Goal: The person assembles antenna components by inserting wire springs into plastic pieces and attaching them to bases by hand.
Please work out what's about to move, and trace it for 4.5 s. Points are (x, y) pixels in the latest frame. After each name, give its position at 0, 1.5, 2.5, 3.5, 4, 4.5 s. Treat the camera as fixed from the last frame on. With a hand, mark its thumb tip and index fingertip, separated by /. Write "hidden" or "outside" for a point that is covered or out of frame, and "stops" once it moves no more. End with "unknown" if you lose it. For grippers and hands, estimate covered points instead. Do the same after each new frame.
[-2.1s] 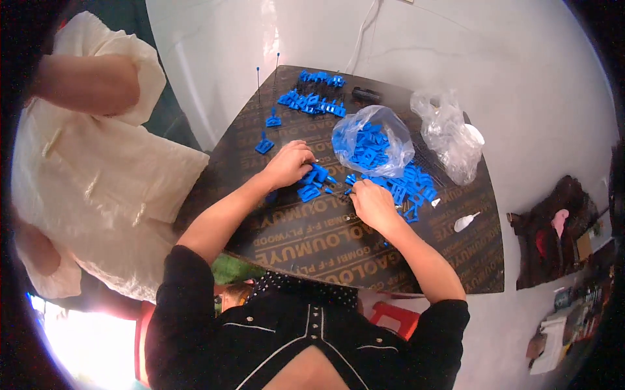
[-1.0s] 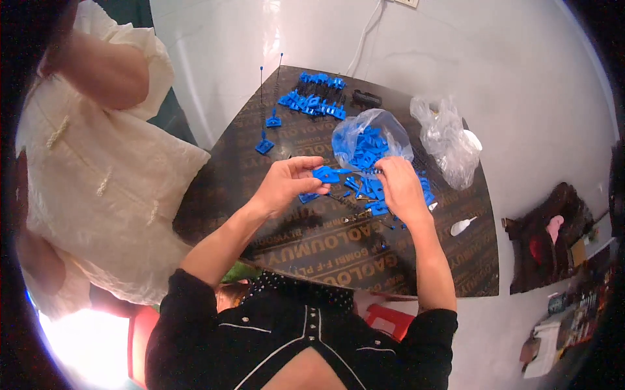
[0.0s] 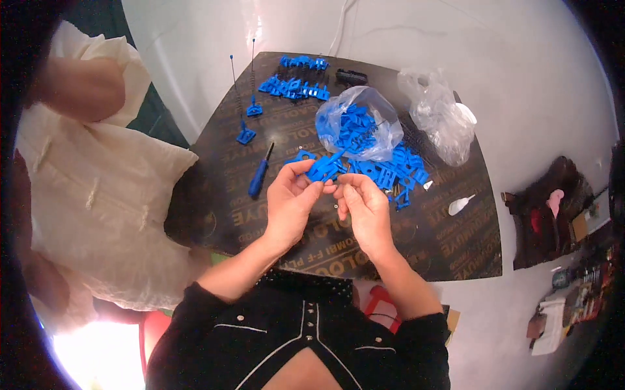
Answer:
spring antenna with blue base: (327, 167) (330, 183) (334, 183) (332, 187) (330, 185) hidden
left hand: (321, 185)/(317, 167) (320, 197)/(317, 192) (289, 227)/(305, 241) (285, 224)/(296, 233) (278, 220)/(296, 232) (286, 215)/(298, 222)
right hand: (347, 186)/(340, 180) (338, 192)/(329, 190) (341, 195)/(334, 191) (341, 194)/(334, 190) (343, 189)/(335, 188) (341, 192)/(333, 196)

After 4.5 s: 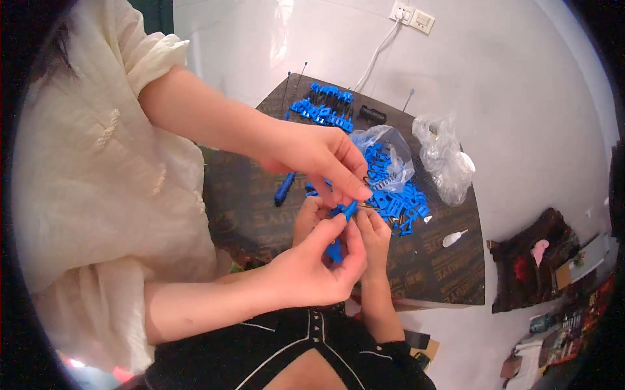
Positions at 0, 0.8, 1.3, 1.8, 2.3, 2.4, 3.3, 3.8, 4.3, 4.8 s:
spring antenna with blue base: (342, 216) (342, 216) (342, 216) (328, 231) (335, 231) (364, 203) (349, 208) (367, 218) (368, 203) (363, 191)
left hand: (335, 215)/(345, 221) (326, 211)/(335, 213) (323, 211)/(349, 220) (333, 217)/(343, 214) (337, 220)/(343, 221) (337, 224)/(344, 223) (345, 191)/(360, 201) (367, 205)/(373, 212) (369, 207)/(372, 213) (363, 201)/(364, 200)
right hand: (363, 211)/(355, 214) (363, 228)/(359, 241) (372, 227)/(376, 238) (374, 140)/(369, 164) (392, 144)/(385, 166) (393, 145)/(386, 166) (437, 162)/(421, 168) (392, 155)/(382, 163) (390, 158)/(379, 165) (388, 152)/(377, 159)

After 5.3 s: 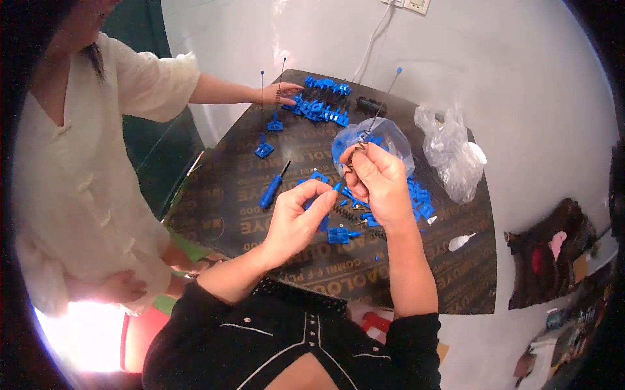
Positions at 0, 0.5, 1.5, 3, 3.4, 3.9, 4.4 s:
spring antenna with blue base: (335, 192) (330, 197) (330, 213) (317, 211) (311, 214) (315, 223) (335, 227)
left hand: (331, 195)/(333, 201) (328, 194)/(332, 205) (327, 203)/(334, 206) (129, 186)/(129, 174) (157, 201)/(150, 183) (142, 233)/(115, 208) (109, 187)/(99, 182)
right hand: (355, 154)/(346, 162) (349, 154)/(340, 164) (346, 161)/(340, 170) (354, 153)/(350, 163) (350, 152)/(347, 165) (349, 160)/(344, 172) (365, 171)/(361, 181)

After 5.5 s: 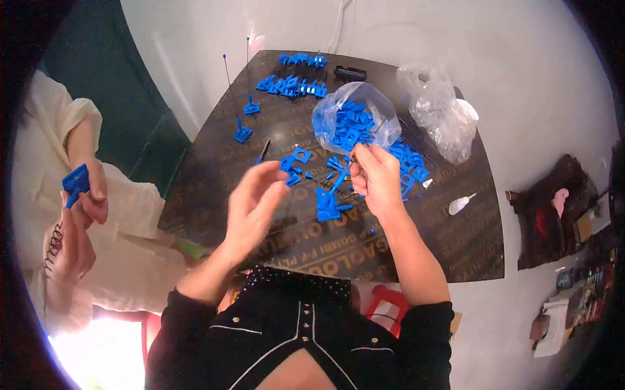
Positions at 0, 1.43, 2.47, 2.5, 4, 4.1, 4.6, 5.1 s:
spring antenna with blue base: (329, 198) (328, 187) (323, 195) (324, 194) (320, 198) stops
left hand: (280, 187)/(276, 165) (327, 194)/(328, 189) (314, 204)/(311, 179) (315, 204)/(313, 180) (317, 203)/(316, 197) (318, 204)/(317, 199) stops
right hand: (358, 148)/(354, 160) (343, 161)/(339, 169) (347, 158)/(343, 167) (347, 158)/(343, 167) (332, 172)/(331, 180) (331, 173)/(332, 181) (332, 175)/(327, 175) (326, 178)/(328, 182)

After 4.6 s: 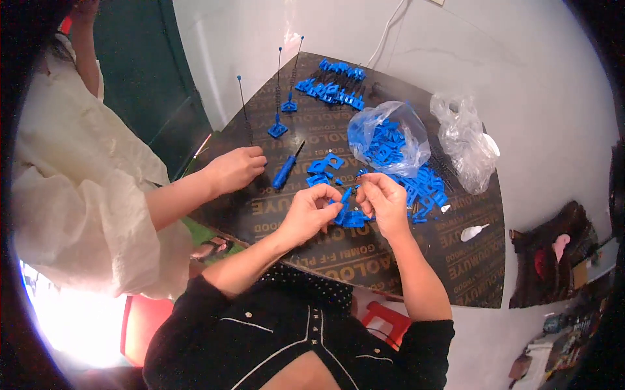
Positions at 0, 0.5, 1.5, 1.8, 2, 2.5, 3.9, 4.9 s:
spring antenna with blue base: (344, 203) (348, 204) (358, 177) (353, 190) (349, 189) (347, 185) (354, 181) (351, 179)
left hand: (341, 207)/(341, 203) (343, 211)/(341, 205) (354, 173)/(354, 173) (351, 179)/(355, 180) (344, 176)/(351, 177) (342, 173)/(346, 173) (345, 193)/(348, 160) (341, 172)/(342, 169)
right hand: (365, 183)/(359, 182) (359, 185)/(359, 189) (380, 173)/(372, 168) (375, 177)/(366, 173) (367, 182)/(364, 176) (358, 196)/(360, 191) (378, 178)/(373, 178) (374, 179)/(368, 177)

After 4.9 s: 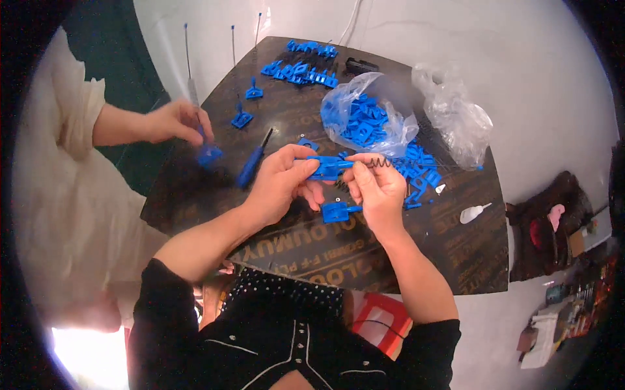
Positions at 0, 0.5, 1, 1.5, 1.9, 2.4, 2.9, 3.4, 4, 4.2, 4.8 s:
spring antenna with blue base: (328, 168) (329, 194) (338, 185) (339, 192) (339, 189) (338, 189) (339, 186) (337, 186) (319, 182) (325, 187) (320, 197)
left hand: (315, 160)/(317, 156) (323, 176)/(328, 181) (332, 190)/(339, 175) (332, 201)/(343, 184) (332, 196)/(342, 181) (330, 197)/(343, 180) (329, 196)/(343, 176) (333, 195)/(342, 178) (247, 232)/(254, 222) (210, 256)/(212, 248) (213, 270)/(217, 262)
right hand: (356, 165)/(349, 163) (346, 175)/(351, 181) (353, 167)/(360, 183) (347, 168)/(350, 174) (349, 166)/(349, 168) (353, 166)/(349, 168) (358, 163)/(351, 167) (354, 165)/(349, 170) (349, 173)/(355, 176) (341, 173)/(347, 176) (323, 179)/(330, 185)

